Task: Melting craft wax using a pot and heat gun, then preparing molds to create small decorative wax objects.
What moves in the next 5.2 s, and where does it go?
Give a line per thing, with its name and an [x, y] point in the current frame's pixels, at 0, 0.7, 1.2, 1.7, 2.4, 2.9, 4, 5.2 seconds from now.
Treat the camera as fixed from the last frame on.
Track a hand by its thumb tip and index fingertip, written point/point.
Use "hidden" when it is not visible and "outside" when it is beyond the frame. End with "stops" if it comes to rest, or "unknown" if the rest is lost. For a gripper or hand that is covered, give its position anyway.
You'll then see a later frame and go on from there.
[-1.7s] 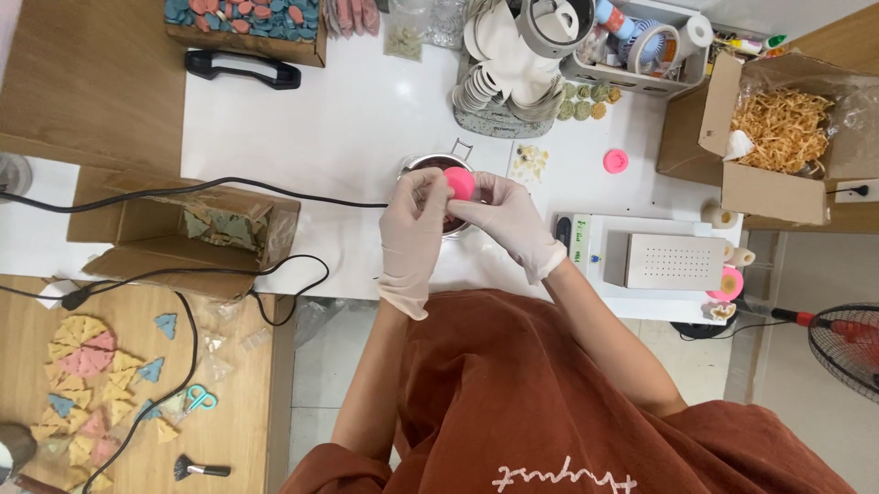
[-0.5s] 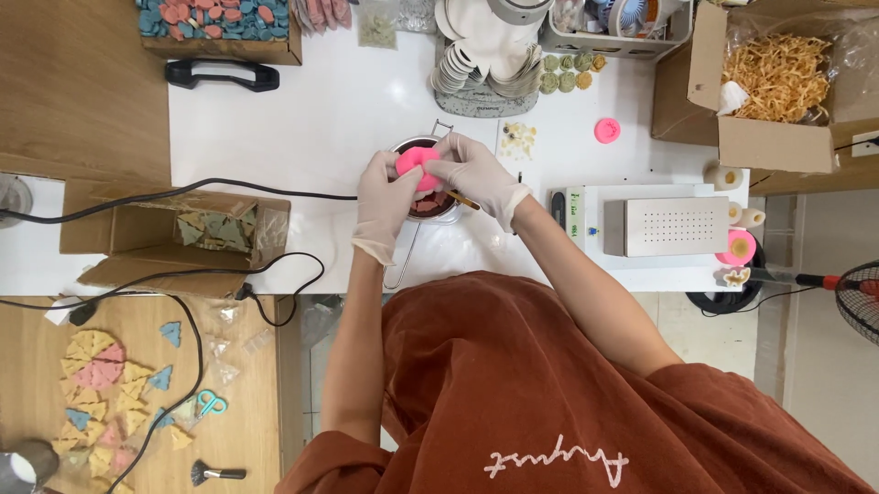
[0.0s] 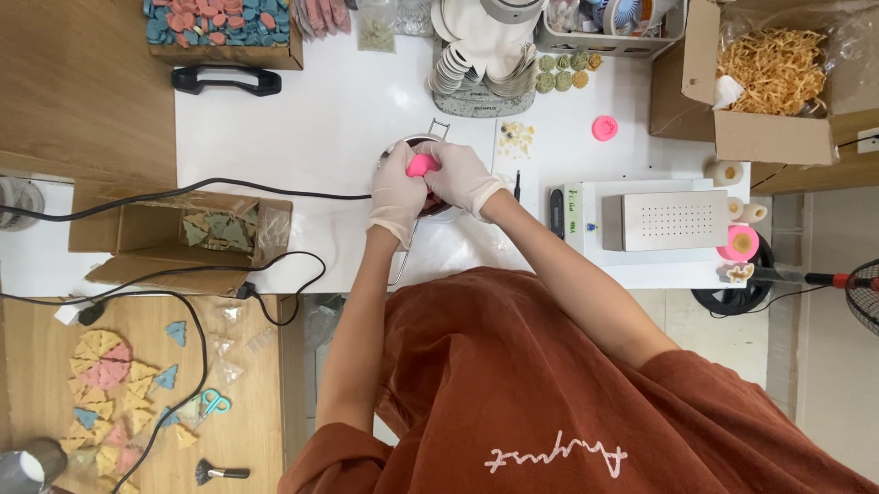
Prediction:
small pink silicone mold: [420, 165] [413, 160] [414, 159] [426, 159] [482, 317] [449, 229] [466, 242] [469, 235]
left hand: [415, 177]/[412, 165] [410, 173]/[403, 159] [405, 172]/[400, 160] [418, 166]/[411, 152] [444, 320]/[461, 367] [449, 241]/[456, 224] [469, 268]/[466, 240] [448, 252]/[455, 231]
right hand: [426, 174]/[420, 157] [416, 173]/[413, 163] [417, 173]/[421, 163] [426, 166]/[437, 147] [497, 321]/[515, 305] [477, 248]/[469, 237] [481, 256]/[477, 229] [471, 223]/[493, 218]

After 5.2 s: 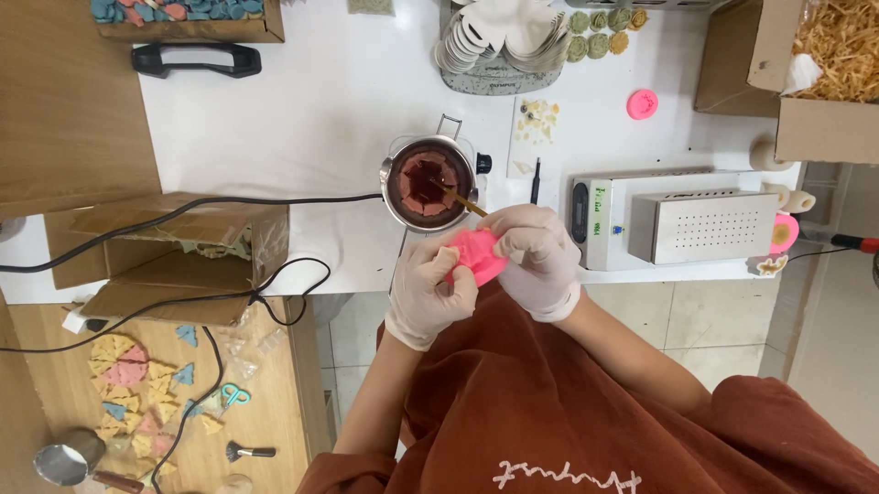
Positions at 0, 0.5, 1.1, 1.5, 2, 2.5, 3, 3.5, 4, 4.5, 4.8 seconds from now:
small pink silicone mold: [474, 255] [462, 220] [467, 224] [466, 223] [471, 216] [475, 221] [468, 208] [463, 218] [445, 211] [420, 203] [359, 208]
left hand: [450, 266]/[458, 248] [448, 237]/[445, 213] [452, 232]/[455, 218] [450, 237]/[455, 227] [458, 231]/[453, 208] [471, 238]/[482, 220] [457, 218]/[444, 202] [433, 216]/[443, 206] [425, 220]/[432, 212] [415, 220]/[415, 210] [340, 211]/[335, 204]
right hand: [477, 245]/[502, 246] [473, 216]/[482, 205] [472, 217]/[483, 209] [470, 218]/[481, 207] [472, 218]/[488, 206] [492, 233]/[484, 213] [493, 228]/[497, 198] [471, 246]/[491, 220] [449, 238]/[453, 213] [436, 215]/[434, 202] [429, 188]/[429, 179]

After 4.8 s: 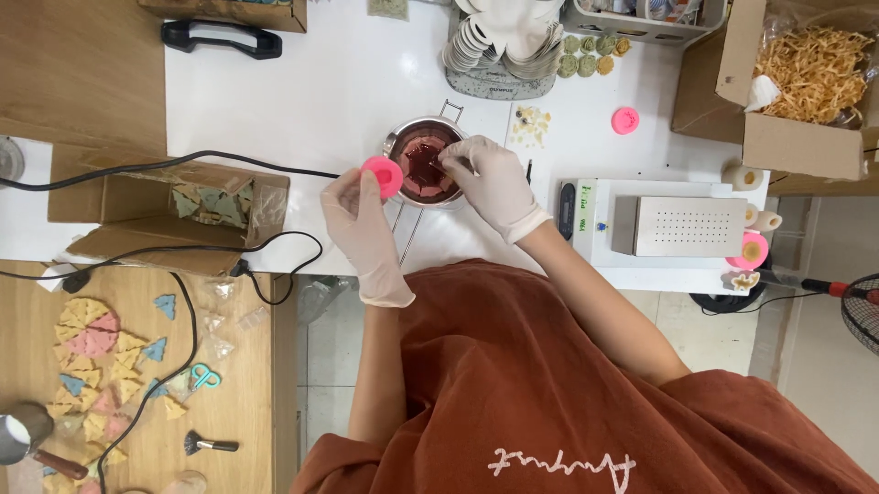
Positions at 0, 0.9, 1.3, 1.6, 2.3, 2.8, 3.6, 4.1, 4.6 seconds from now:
small pink silicone mold: [382, 176] [447, 175] [452, 176] [445, 192] [408, 169] [421, 171] [428, 157] [392, 164] [423, 151]
left hand: [364, 175]/[359, 171] [426, 174]/[406, 148] [436, 174]/[440, 159] [437, 180]/[433, 169] [389, 175]/[388, 152] [394, 159]/[408, 164] [412, 166]/[414, 164] [358, 157]/[375, 159] [415, 158]/[405, 141]
right hand: [450, 162]/[450, 155] [463, 167]/[459, 145] [458, 185]/[464, 167] [453, 190]/[456, 173] [440, 168]/[439, 151] [429, 184]/[436, 166] [434, 182]/[443, 163] [456, 160]/[461, 156] [442, 174]/[446, 145]

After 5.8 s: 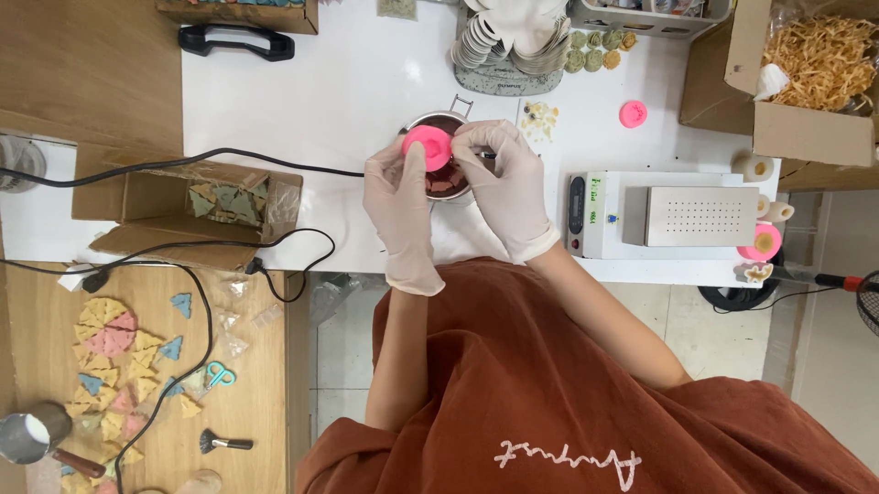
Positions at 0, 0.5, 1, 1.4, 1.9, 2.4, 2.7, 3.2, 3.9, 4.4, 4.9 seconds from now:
small pink silicone mold: [427, 147] [393, 151] [480, 195] [600, 236] [660, 138] [598, 123] stops
small pink silicone mold: [633, 114] [633, 114] [633, 114] [633, 114] [633, 114] [633, 114] [619, 134] [610, 135] [633, 132] stops
left hand: [415, 150]/[407, 139] [378, 159]/[372, 144] [459, 184]/[460, 168] [508, 193]/[430, 135] [545, 224]/[546, 200] [563, 228]/[557, 208] [588, 217]/[585, 206] [580, 219]/[579, 207] [729, 251]/[711, 242] [776, 260]/[757, 242] [715, 85]/[672, 68]
right hand: [456, 150]/[459, 148] [458, 162]/[468, 158] [468, 221]/[459, 158] [578, 239]/[586, 230] [638, 149]/[649, 123] [585, 139]/[591, 105] [624, 148]/[633, 116] [612, 144]/[613, 124] [730, 127]/[691, 105] [829, 217]/[798, 197] [684, 237]/[692, 236]

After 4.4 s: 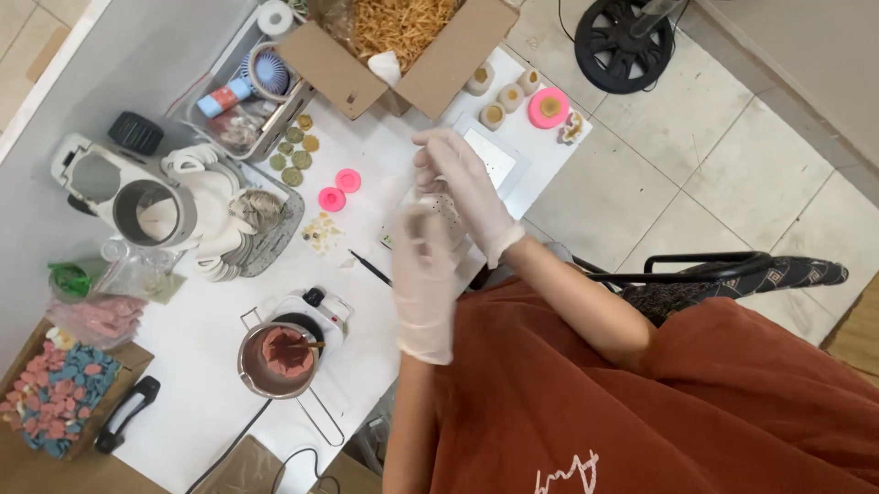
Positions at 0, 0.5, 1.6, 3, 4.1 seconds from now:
translucent white silicone mold with yellow wax: [511, 97] [511, 97] [511, 97] [447, 231] [427, 280]
wide white silicone mold with yellow wax: [479, 78] [479, 78] [479, 78] [479, 78] [530, 96]
left hand: [438, 222]/[428, 210] [254, 207]/[248, 193] [227, 338]/[248, 282] [442, 232]/[436, 216] [418, 286]/[422, 267]
right hand: [436, 145]/[417, 144] [336, 333]/[340, 325] [566, 121]/[561, 79] [479, 228]/[453, 186] [519, 102]/[529, 73]

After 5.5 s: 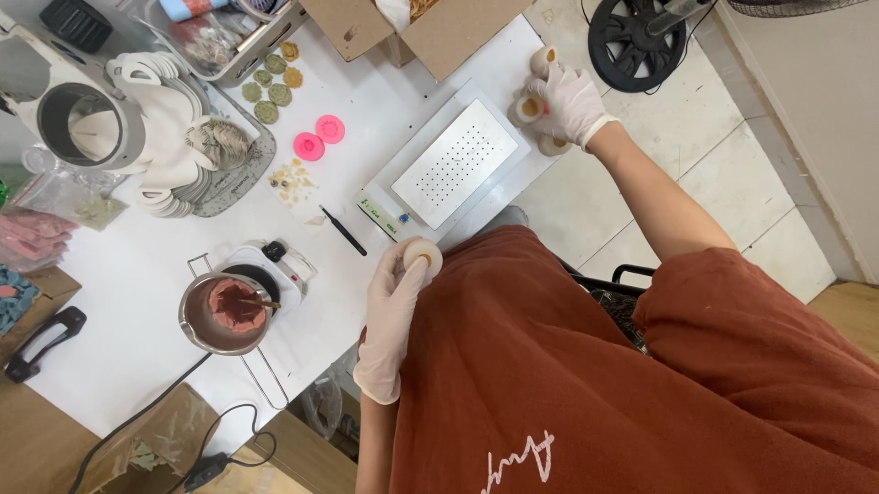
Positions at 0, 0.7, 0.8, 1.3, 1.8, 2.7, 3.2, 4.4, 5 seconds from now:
translucent white silicone mold with yellow wax: [422, 258] [420, 209] [416, 197] [410, 179] [422, 192] [452, 206] [467, 212] [466, 223] [466, 212]
left hand: [423, 263]/[422, 243] [397, 226]/[394, 199] [397, 223]/[386, 193] [362, 220]/[355, 196] [347, 216]/[363, 211] [410, 240]/[408, 213] [426, 259]/[421, 223] [437, 253]/[420, 242] [443, 228]/[433, 226]
right hand: [532, 125]/[533, 88] [467, 187]/[443, 139] [424, 223]/[401, 172] [386, 218]/[378, 188] [387, 206]/[381, 201] [444, 212]/[429, 208] [448, 246]/[437, 213] [449, 249]/[447, 225] [464, 209]/[452, 204]

